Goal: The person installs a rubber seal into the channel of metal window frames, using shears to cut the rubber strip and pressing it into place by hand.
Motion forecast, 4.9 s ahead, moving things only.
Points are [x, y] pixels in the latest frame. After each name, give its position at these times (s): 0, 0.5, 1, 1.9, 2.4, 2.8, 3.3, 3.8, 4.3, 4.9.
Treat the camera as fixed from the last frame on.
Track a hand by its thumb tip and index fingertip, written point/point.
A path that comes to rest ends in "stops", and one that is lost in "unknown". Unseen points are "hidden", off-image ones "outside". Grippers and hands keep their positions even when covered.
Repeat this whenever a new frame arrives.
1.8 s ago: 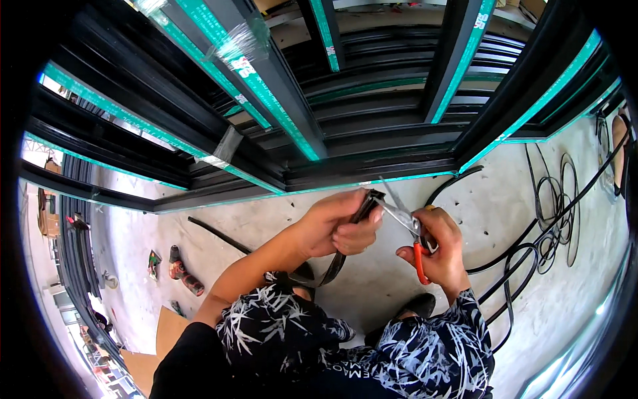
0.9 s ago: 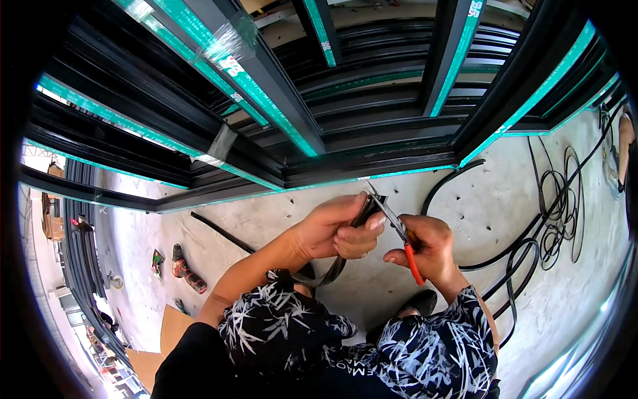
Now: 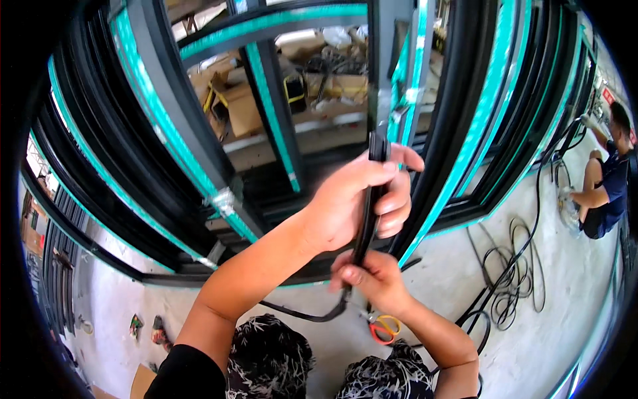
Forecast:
black rubber seal strip: [357, 259] [483, 162] [507, 121] [548, 162] [549, 267] [463, 255] [464, 28] [469, 9] [475, 2] [478, 6]
left hand: [394, 162]/[421, 162] [485, 69]/[485, 77] outside [457, 93]/[455, 114] [340, 167]/[367, 174] [368, 69]/[390, 107] [473, 31]/[471, 65] [469, 19]/[460, 11] [468, 14]/outside [467, 15]/outside
right hand: [343, 269]/[337, 269] [460, 194]/[453, 187] [476, 178]/[486, 201] [578, 128]/[560, 145] unknown

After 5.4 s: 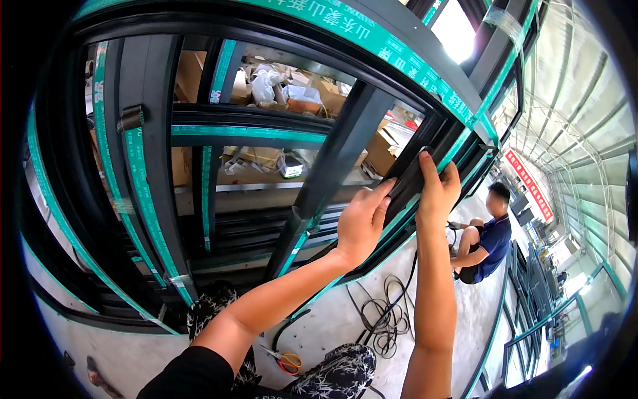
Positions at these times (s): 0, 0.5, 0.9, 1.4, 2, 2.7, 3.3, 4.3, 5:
black rubber seal strip: [397, 195] [396, 199] [397, 195] [412, 190] [396, 193] [391, 198] [376, 216] [363, 228] [367, 224]
left hand: [387, 199]/[392, 181] [388, 198]/[393, 180] [387, 198]/[393, 179] [409, 169]/[413, 154] [379, 206]/[383, 192] [379, 205]/[386, 196] [356, 237]/[354, 233] [337, 266]/[333, 257] [338, 266]/[333, 259]
right hand: [426, 153]/[427, 160] [414, 171]/[425, 179] [408, 167]/[443, 160] [430, 154]/[451, 152] [417, 154]/[443, 154] [407, 166]/[453, 154] [394, 183]/[448, 170] [381, 204]/[425, 195] [396, 197]/[410, 197]

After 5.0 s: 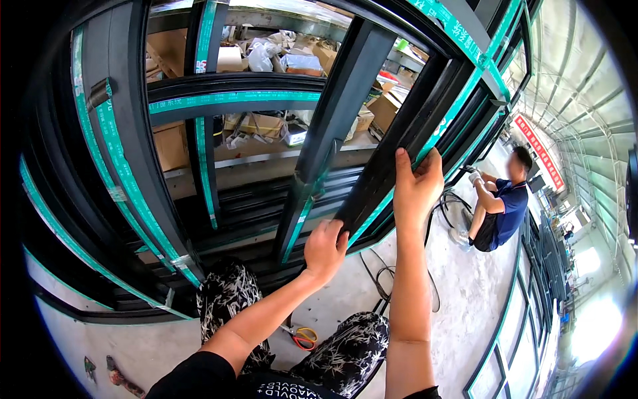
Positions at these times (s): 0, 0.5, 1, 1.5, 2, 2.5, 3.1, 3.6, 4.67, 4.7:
black rubber seal strip: [375, 187] [373, 191] [369, 191] [356, 189] [346, 193] [366, 200] [367, 208] [367, 210] [364, 214] [365, 216]
left hand: [346, 235]/[341, 227] [345, 235]/[340, 226] [342, 233]/[337, 223] [334, 231]/[331, 223] [337, 232]/[335, 223] [330, 252]/[327, 246] [323, 261]/[320, 255] stops
right hand: [403, 155]/[420, 154] [390, 172]/[412, 168] [375, 189]/[401, 182] [362, 200]/[392, 191] [348, 213]/[371, 210] [348, 228]/[367, 226] [343, 238]/[362, 238] [341, 241]/[360, 240] [331, 252]/[347, 251] [331, 253]/[347, 251]

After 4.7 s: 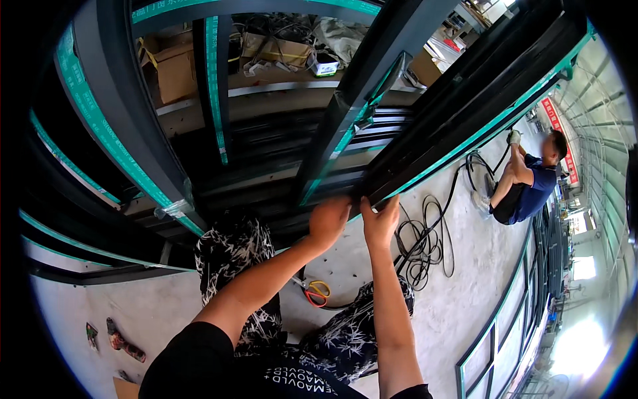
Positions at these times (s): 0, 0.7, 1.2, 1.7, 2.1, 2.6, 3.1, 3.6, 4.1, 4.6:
black rubber seal strip: [409, 160] [370, 169] [351, 174] [342, 182] [325, 197] [328, 211] [324, 202] [323, 200] [319, 207] [322, 209]
left hand: [350, 207]/[349, 204] [336, 208]/[334, 206] [331, 207]/[331, 205] [308, 231]/[305, 223] [311, 229]/[305, 224] [317, 233]/[310, 228] [318, 232]/[313, 226] [315, 230]/[309, 228] [313, 233]/[307, 231] [316, 237]/[304, 237]
right hand: [364, 198]/[382, 199] [351, 203]/[368, 198] [342, 206]/[361, 204] [344, 203]/[359, 199] [341, 205]/[356, 199] [344, 204]/[360, 201] [359, 245]/[363, 236] [328, 303]/[328, 297] [315, 300]/[312, 287] [319, 296]/[315, 282]

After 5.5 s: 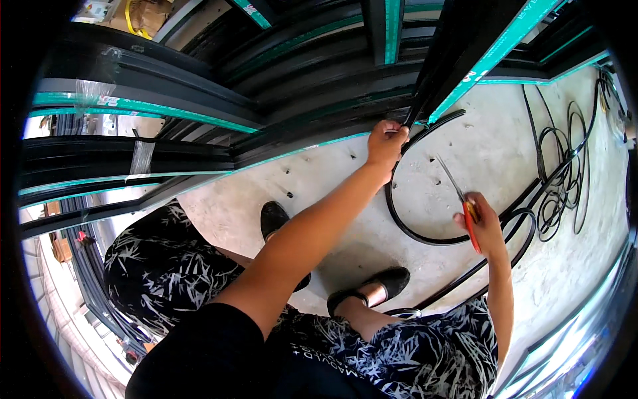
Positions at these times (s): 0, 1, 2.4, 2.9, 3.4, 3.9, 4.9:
shears with red and yellow handles: [467, 209] [435, 178] [463, 242] [472, 229] [470, 226] [465, 205] [480, 209]
black rubber seal strip: [424, 85] [415, 101] [429, 109] [431, 110] [431, 111] [417, 68] [434, 80]
left hand: [408, 129]/[401, 129] [391, 150]/[391, 151] [448, 139]/[439, 147] [448, 147]/[442, 154] [449, 149]/[444, 155] [402, 97]/[399, 87] [420, 94]/[424, 87]
right hand: [453, 215]/[465, 202] [423, 186]/[431, 180] [447, 250]/[470, 234] [452, 233]/[481, 216] [447, 228]/[474, 217] [458, 229]/[469, 210] [422, 115]/[441, 109]

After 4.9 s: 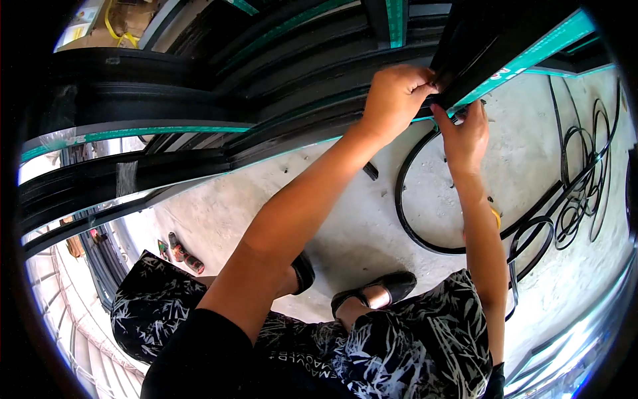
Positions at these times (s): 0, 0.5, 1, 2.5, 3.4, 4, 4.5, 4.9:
black rubber seal strip: [451, 68] [448, 62] [450, 58] [462, 38] [470, 22] [466, 14] [465, 13] [442, 38]
left hand: [433, 85]/[438, 78] [440, 88]/[439, 79] [438, 88]/[438, 85] [447, 64]/[441, 57] [449, 52]/[447, 42] [437, 82]/[444, 55] [430, 89]/[440, 69] [397, 100]/[407, 95]
right hand: [436, 108]/[458, 102] [438, 100]/[459, 106] [442, 97]/[465, 102] [452, 77]/[478, 89] [465, 60]/[494, 76] [469, 50]/[505, 69] [469, 35]/[504, 51] [432, 102]/[454, 101]

